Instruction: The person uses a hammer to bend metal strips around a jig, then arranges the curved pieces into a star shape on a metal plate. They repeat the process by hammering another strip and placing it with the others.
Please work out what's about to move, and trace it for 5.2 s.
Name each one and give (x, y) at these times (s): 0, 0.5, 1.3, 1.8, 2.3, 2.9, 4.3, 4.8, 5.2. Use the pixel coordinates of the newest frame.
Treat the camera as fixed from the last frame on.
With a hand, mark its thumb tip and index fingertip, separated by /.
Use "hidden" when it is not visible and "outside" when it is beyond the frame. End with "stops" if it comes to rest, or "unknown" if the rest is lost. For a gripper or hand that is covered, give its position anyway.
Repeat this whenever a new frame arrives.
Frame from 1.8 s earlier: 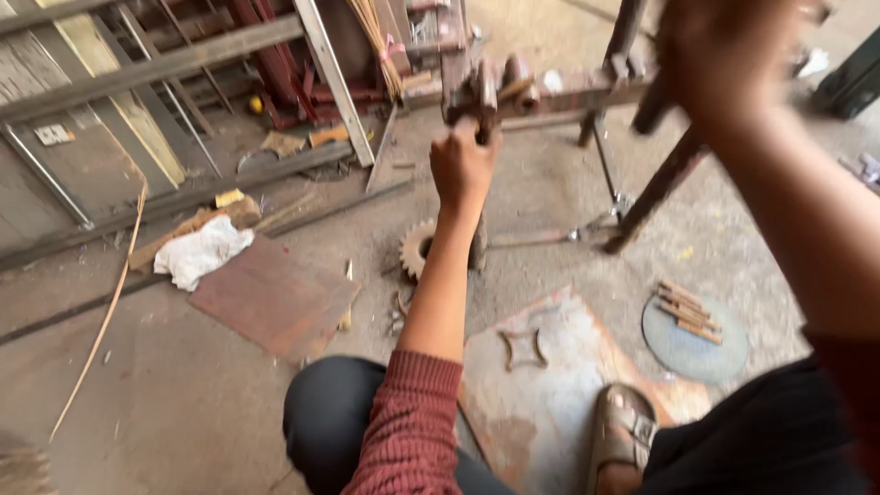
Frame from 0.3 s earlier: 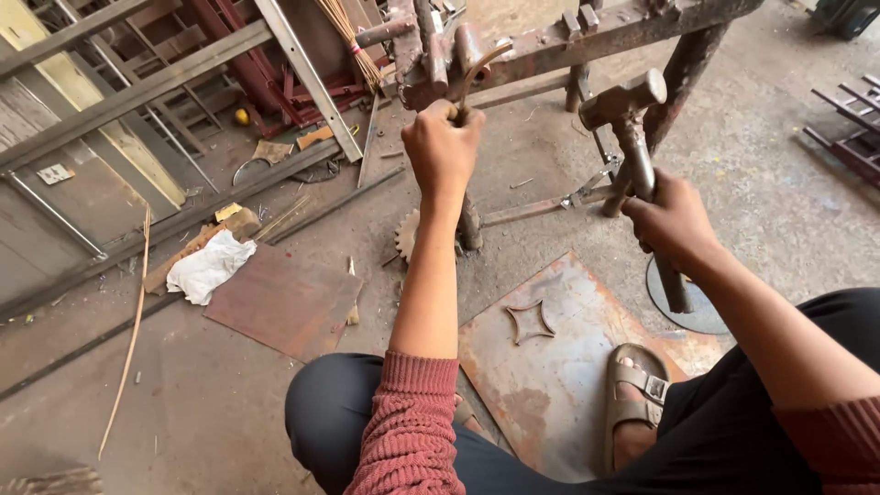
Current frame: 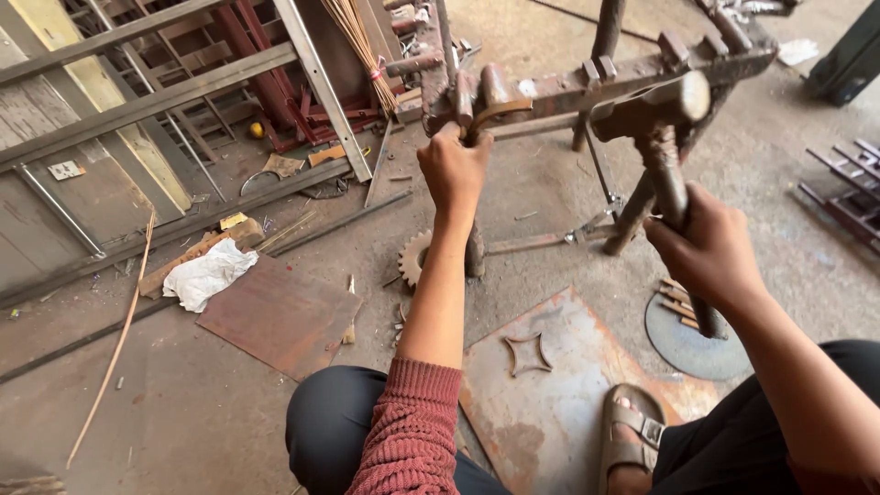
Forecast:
metal-handled hammer: (665, 172) (752, 159) (617, 114) (589, 306) (603, 325) (614, 337) stops
curved metal strip: (492, 111) (491, 103) (477, 109) (544, 201) (528, 306) (516, 344) stops
left hand: (482, 131)/(470, 135) (474, 134)/(465, 135) (470, 145)/(465, 155) (531, 220)/(521, 215) (518, 321)/(510, 315) (495, 350)/(495, 354) (496, 350)/(502, 342) (502, 353)/(503, 335) (506, 349)/(508, 344)
right hand: (649, 225)/(666, 217) (764, 64)/(755, 110) (600, 157)/(610, 149) (583, 312)/(592, 314) (567, 328)/(565, 304) (532, 346)/(529, 338) stops

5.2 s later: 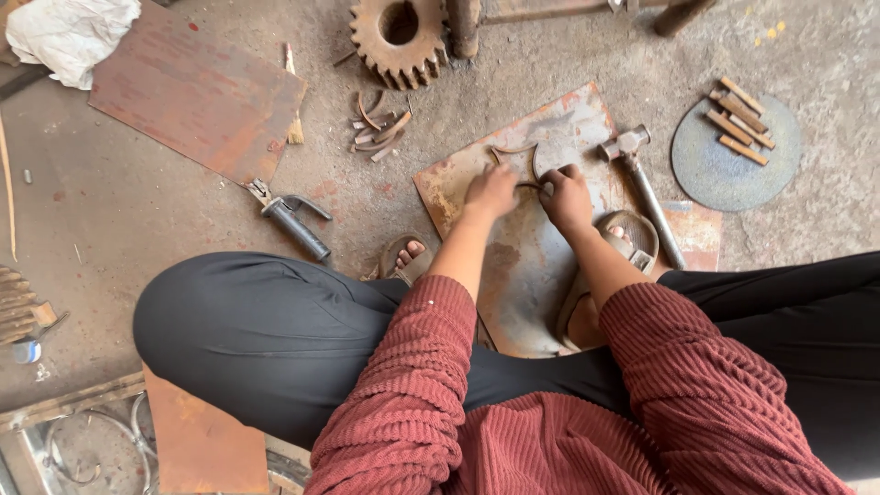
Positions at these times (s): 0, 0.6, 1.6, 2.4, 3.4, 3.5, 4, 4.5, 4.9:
metal-handled hammer: (646, 190) (627, 172) (482, 40) (612, 169) (625, 177) stops
curved metal strip: (525, 184) (422, 59) (409, 71) (448, 100) (520, 186) stops
left hand: (507, 187)/(511, 180) (412, 76)/(414, 66) (395, 87)/(391, 73) (451, 113)/(448, 110) (498, 186)/(502, 184) (496, 188)/(502, 182) (489, 189)/(506, 171) (490, 191)/(509, 172) (496, 190)/(512, 166)
right hand: (545, 192)/(543, 180) (602, 174)/(645, 149) (468, 80)/(475, 88) (610, 190)/(632, 186) (541, 188)/(539, 178) (541, 188)/(540, 179) stops

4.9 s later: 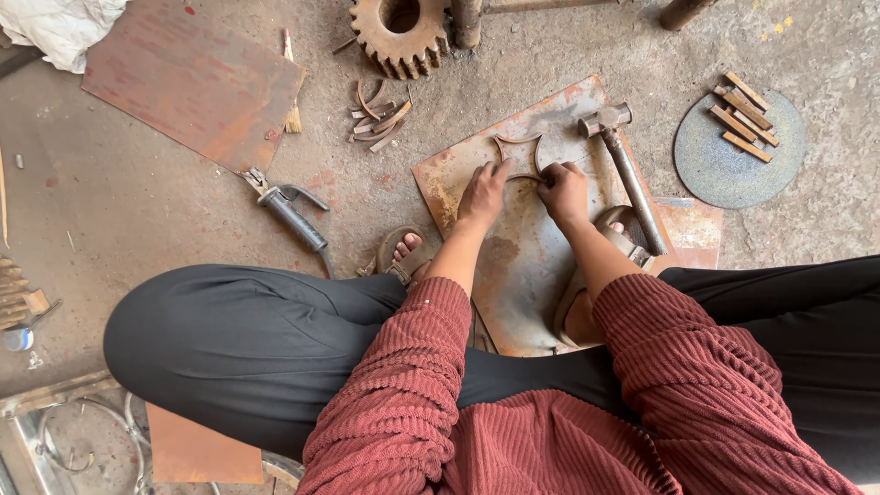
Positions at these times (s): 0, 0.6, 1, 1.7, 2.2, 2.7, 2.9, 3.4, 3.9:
left hand: (493, 183)/(510, 159) (494, 186)/(501, 161) (498, 186)/(497, 178) (498, 180)/(501, 176) (505, 190)/(506, 155) (501, 188)/(493, 174) stops
right hand: (543, 185)/(544, 174) (545, 187)/(546, 175) (546, 186)/(549, 176) (539, 184)/(538, 172) (537, 188)/(549, 156) (541, 185)/(549, 173) (541, 185)/(549, 173) (541, 186)/(547, 174) (532, 187)/(535, 172)

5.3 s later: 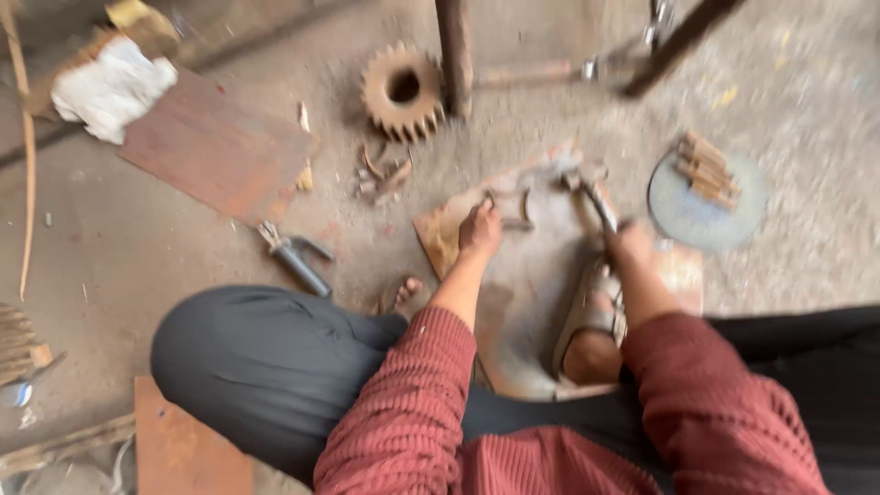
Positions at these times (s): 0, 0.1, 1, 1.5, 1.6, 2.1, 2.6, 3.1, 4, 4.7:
metal-handled hammer: (602, 213) (595, 238) (576, 155) (749, 88) (860, 64) hidden outside outside (623, 227) (627, 220)
curved metal strip: (503, 197) (512, 201) outside outside outside outside outside outside (521, 203) (512, 221)
left hand: (495, 219)/(498, 212) (499, 208)/(495, 200) outside outside outside outside outside outside (504, 187)/(504, 188) (494, 211)/(492, 210)
right hand: (604, 234)/(614, 239) (594, 263)/(607, 259) (545, 177)/(557, 208) (669, 182)/(658, 169) (733, 183)/(722, 151) unknown

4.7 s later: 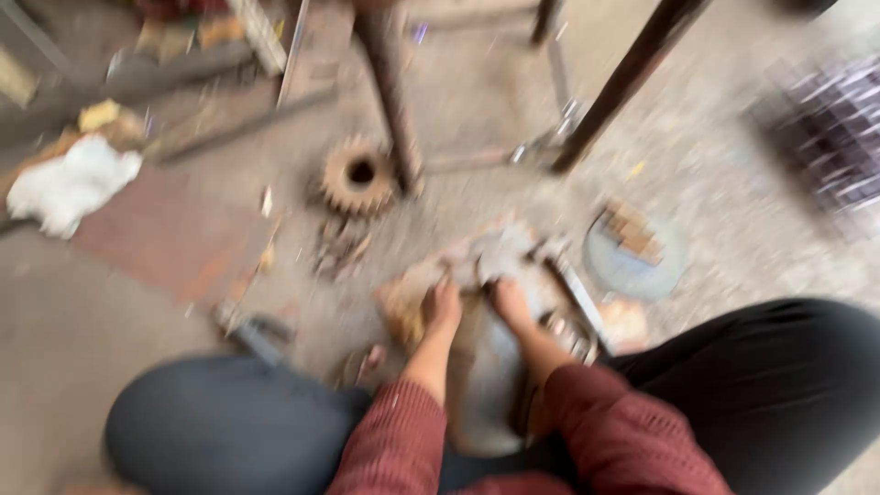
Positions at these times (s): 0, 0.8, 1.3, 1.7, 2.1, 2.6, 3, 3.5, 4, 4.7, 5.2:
left hand: (453, 282)/(452, 281) (447, 288)/(453, 276) (444, 290)/(450, 284) (446, 298)/(449, 284) (448, 293)/(452, 285) (449, 298)/(450, 290) (448, 300)/(447, 266) (434, 297)/(431, 274) (444, 293)/(444, 286) (449, 297)/(447, 284) (451, 296)/(451, 286)

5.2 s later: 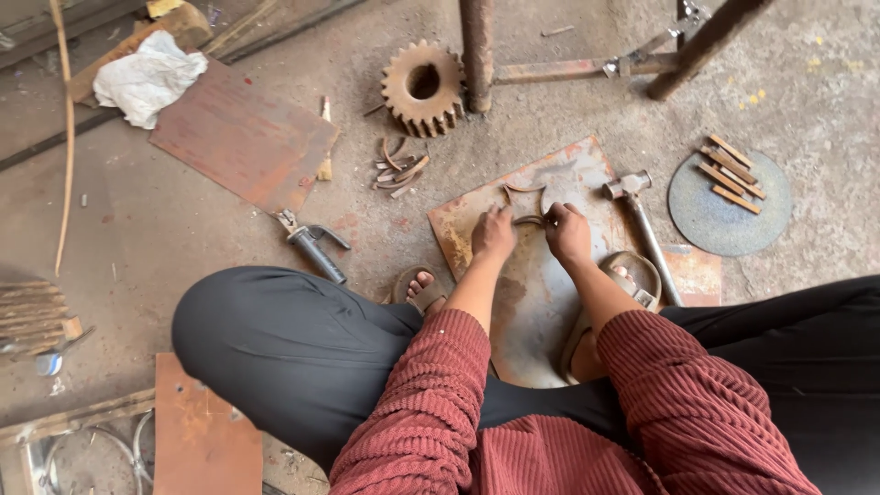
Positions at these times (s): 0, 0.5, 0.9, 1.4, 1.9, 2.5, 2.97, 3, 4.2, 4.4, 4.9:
metal-handled hammer: (645, 232) (646, 242) (641, 231) (545, 168) (427, 106) (443, 116) (582, 195) (589, 200) (608, 218) (608, 218) hidden
curved metal strip: (529, 220) (495, 205) (422, 119) (424, 128) (424, 124) (429, 127) (406, 171) (408, 172) hidden hidden hidden
left hand: (506, 225)/(507, 214) (499, 209)/(493, 203) (428, 141)/(419, 137) (424, 147)/(416, 141) (423, 141)/(414, 136) (413, 141)/(416, 137) (411, 169)/(396, 167) (414, 171)/(401, 167) (484, 186)/(484, 182) (500, 182)/(498, 178) (557, 194)/(566, 163)
right hand: (547, 221)/(548, 218) (595, 225)/(623, 207) (633, 248)/(658, 242) (540, 165)/(548, 182) (433, 118)/(448, 121) (451, 133)/(469, 131) (579, 205)/(599, 212) (583, 209)/(602, 216) (749, 205)/(762, 172) (746, 203)/(752, 196) (566, 187)/(569, 180)

